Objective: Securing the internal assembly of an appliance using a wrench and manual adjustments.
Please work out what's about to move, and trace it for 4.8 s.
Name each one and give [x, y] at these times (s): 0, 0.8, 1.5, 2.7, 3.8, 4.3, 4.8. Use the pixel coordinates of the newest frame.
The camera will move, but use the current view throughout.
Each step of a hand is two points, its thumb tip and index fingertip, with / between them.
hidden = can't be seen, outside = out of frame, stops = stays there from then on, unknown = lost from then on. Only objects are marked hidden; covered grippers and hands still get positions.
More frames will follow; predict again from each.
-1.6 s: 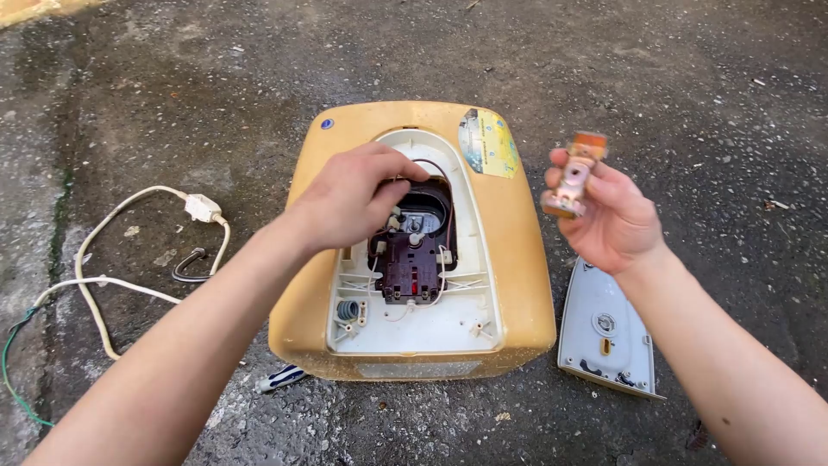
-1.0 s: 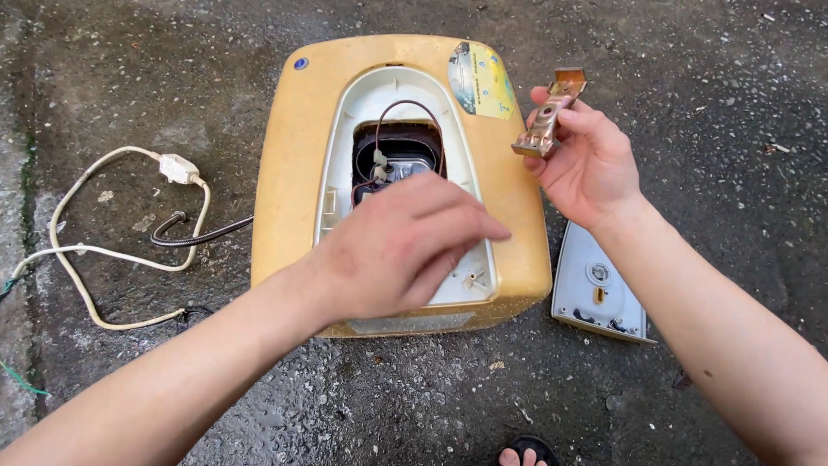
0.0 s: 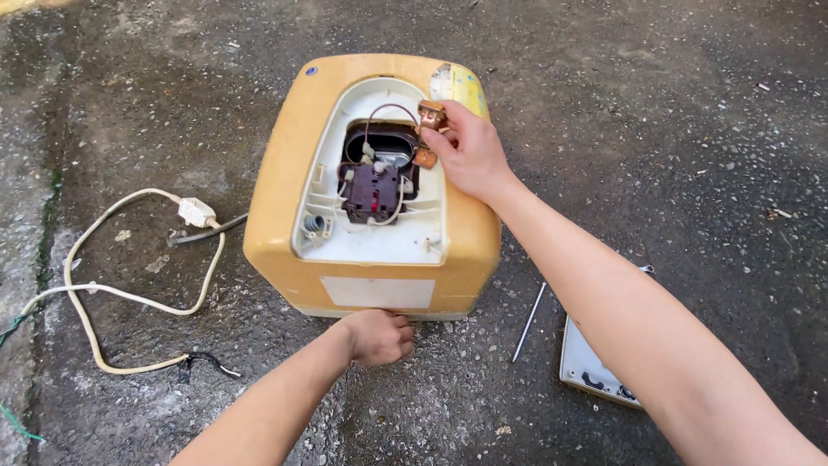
copper-colored metal bracket: [428, 133] [407, 132] [414, 139] [461, 94] [431, 70] [415, 78] [420, 75]
yellow water heater: [375, 185] [359, 181] [359, 174] [381, 159] [390, 169] stops
left hand: [395, 347]/[398, 343] [466, 391]/[461, 388] [192, 108]/[213, 106] [256, 193]/[285, 200] [357, 109]/[382, 108] [375, 128]/[360, 138] [370, 130]/[372, 127]
right hand: [427, 132]/[424, 108] [406, 135]/[404, 122] [417, 111]/[412, 122] [474, 69]/[459, 71] [431, 41]/[429, 50] [414, 89]/[414, 43] [424, 84]/[421, 50]

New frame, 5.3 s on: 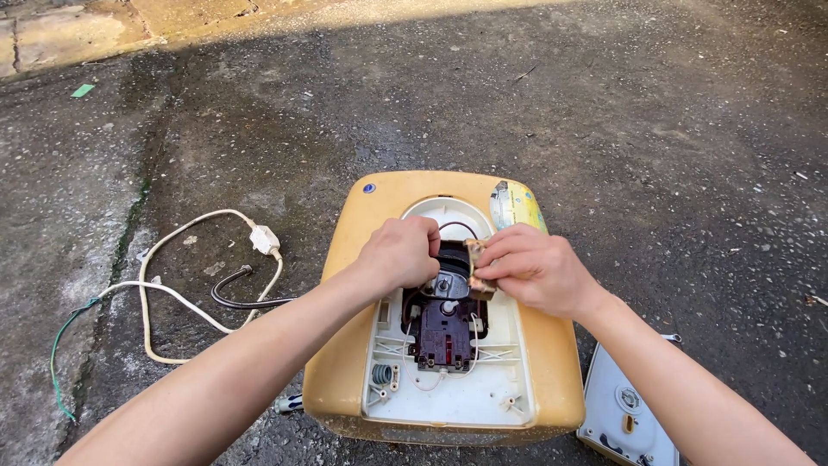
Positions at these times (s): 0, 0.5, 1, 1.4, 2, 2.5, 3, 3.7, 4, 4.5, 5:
copper-colored metal bracket: [480, 267] [448, 267] [443, 274] [449, 273] [445, 275] stops
left hand: [422, 264]/[431, 261] [423, 258]/[432, 257] [425, 256]/[429, 256] [421, 257]/[428, 256] [422, 256]/[429, 254] [422, 256]/[431, 254] [421, 258]/[428, 255] [420, 255]/[428, 253] [420, 263]/[428, 254] [425, 259]/[424, 256] [420, 275]/[411, 274]
right hand: [495, 274]/[483, 276] [466, 274]/[453, 282] [461, 286]/[442, 289] [476, 289]/[449, 295] [459, 294]/[437, 280] [465, 268]/[465, 280] [463, 276]/[458, 278] [455, 276]/[456, 273] [456, 272]/[457, 272] stops

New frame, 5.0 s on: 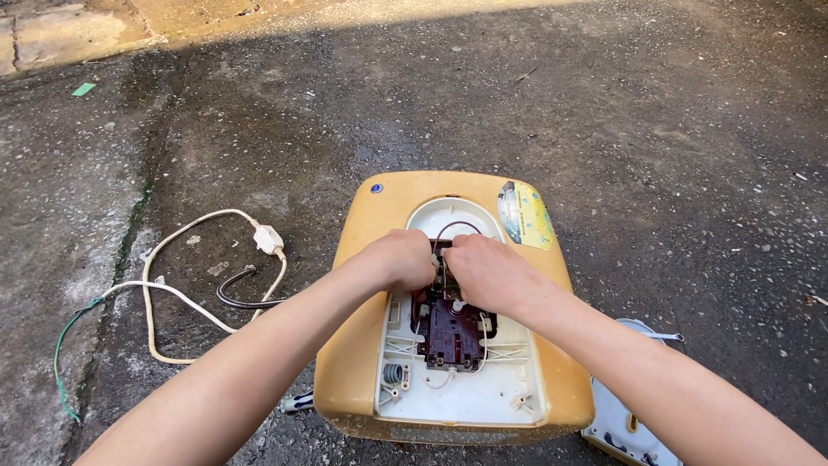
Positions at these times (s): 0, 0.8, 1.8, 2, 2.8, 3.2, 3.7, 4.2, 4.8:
copper-colored metal bracket: [449, 276] [455, 277] [461, 276] [464, 276] [465, 272] [467, 273] [460, 280] [456, 278] [456, 274]
left hand: [429, 274]/[419, 274] [431, 280]/[424, 269] [435, 260]/[430, 247] [434, 260]/[431, 246] [433, 259]/[434, 241] [432, 261]/[434, 242] [434, 261]/[436, 241] [435, 258]/[432, 240] [432, 271]/[423, 247]
right hand: [468, 269]/[465, 269] [489, 267]/[477, 259] [480, 275]/[468, 268] [479, 275]/[472, 262] [473, 274]/[466, 259] [468, 270]/[475, 255] [463, 281]/[462, 266] [456, 276]/[450, 261] [453, 268]/[449, 260]

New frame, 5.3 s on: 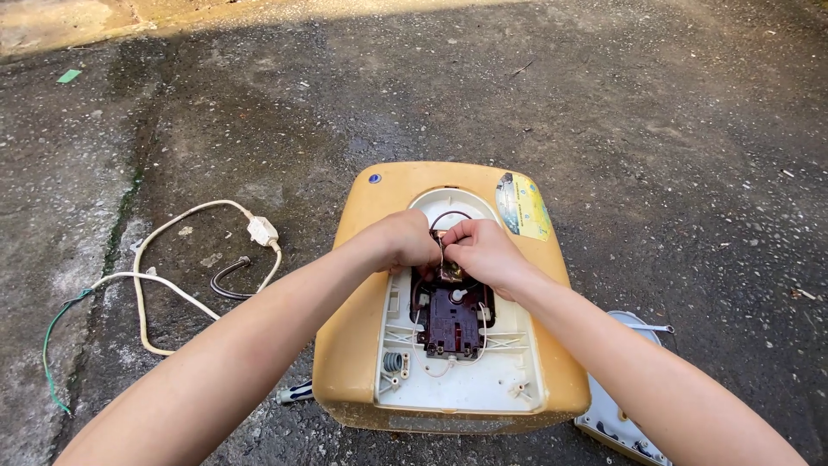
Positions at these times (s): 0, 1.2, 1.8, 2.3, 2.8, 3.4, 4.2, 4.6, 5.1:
left hand: [428, 264]/[422, 265] [426, 261]/[432, 269] [438, 222]/[434, 252] [449, 208]/[430, 248] [446, 208]/[427, 246] [445, 205]/[427, 246] [444, 206]/[429, 245] [446, 214]/[428, 246] [436, 244]/[426, 253]
right hand: [451, 253]/[443, 245] [456, 251]/[442, 243] [410, 263]/[416, 268] [469, 262]/[461, 253] [458, 268]/[452, 270] [460, 271]/[448, 254] [471, 265]/[457, 260] [476, 253]/[460, 248] [470, 256]/[455, 248]

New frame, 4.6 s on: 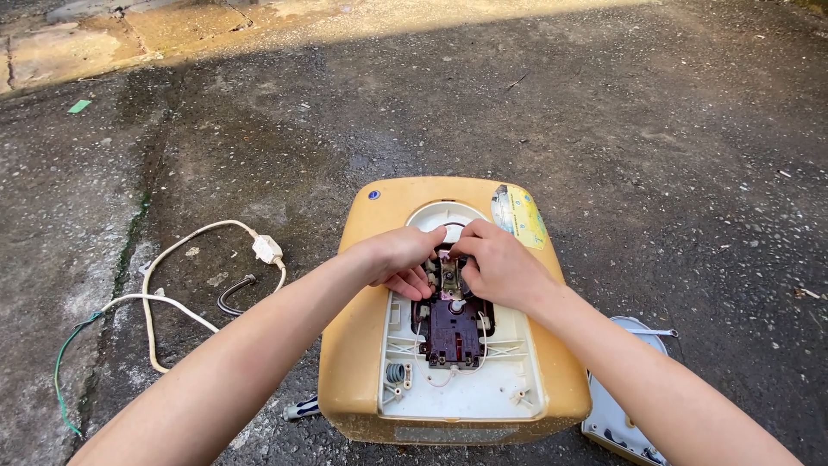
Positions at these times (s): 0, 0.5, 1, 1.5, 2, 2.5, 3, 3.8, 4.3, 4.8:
left hand: [442, 228]/[426, 259] [434, 258]/[425, 267] [432, 266]/[432, 269] [435, 266]/[433, 273] [438, 266]/[435, 273] [439, 266]/[434, 273] [437, 266]/[433, 274] [437, 267]/[433, 274] [436, 267]/[433, 273] [419, 273]/[421, 263]
right hand: [473, 265]/[458, 261] [467, 269]/[453, 261] [451, 277]/[457, 275] [450, 281]/[454, 268] [454, 284]/[457, 273] [456, 281]/[453, 268] [451, 281]/[457, 273] [457, 286]/[452, 271] [451, 272]/[457, 273] [469, 282]/[473, 282]

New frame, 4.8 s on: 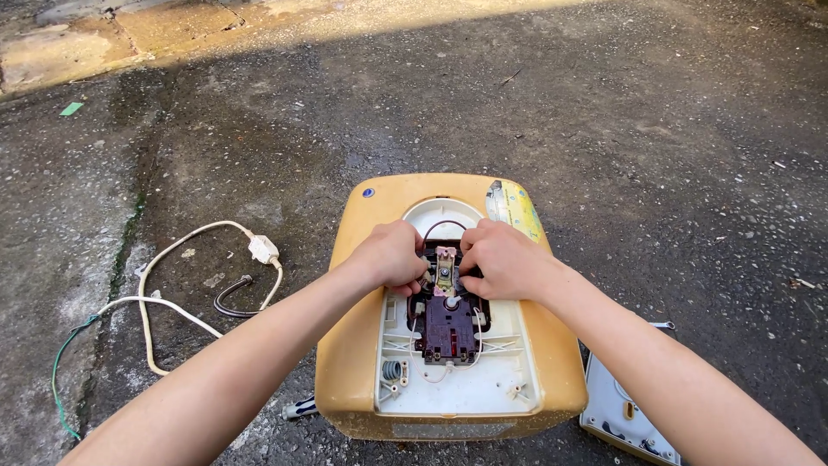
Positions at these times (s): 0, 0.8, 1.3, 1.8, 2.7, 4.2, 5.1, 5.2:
copper-colored metal bracket: [445, 272] [446, 273] [445, 271] [444, 272] [443, 273] [451, 286] stops
left hand: [414, 269]/[417, 259] [421, 278]/[417, 262] [410, 258]/[416, 268] [412, 269]/[414, 277] [414, 272]/[413, 280] [439, 271]/[440, 263] [440, 273]/[448, 270] [441, 275]/[446, 270]
right hand: [465, 278]/[469, 277] [457, 276]/[468, 281] [464, 280]/[461, 275] [460, 275]/[464, 269] [458, 257]/[463, 264] [458, 264]/[459, 254] [566, 342]/[556, 335] [567, 342]/[561, 336]

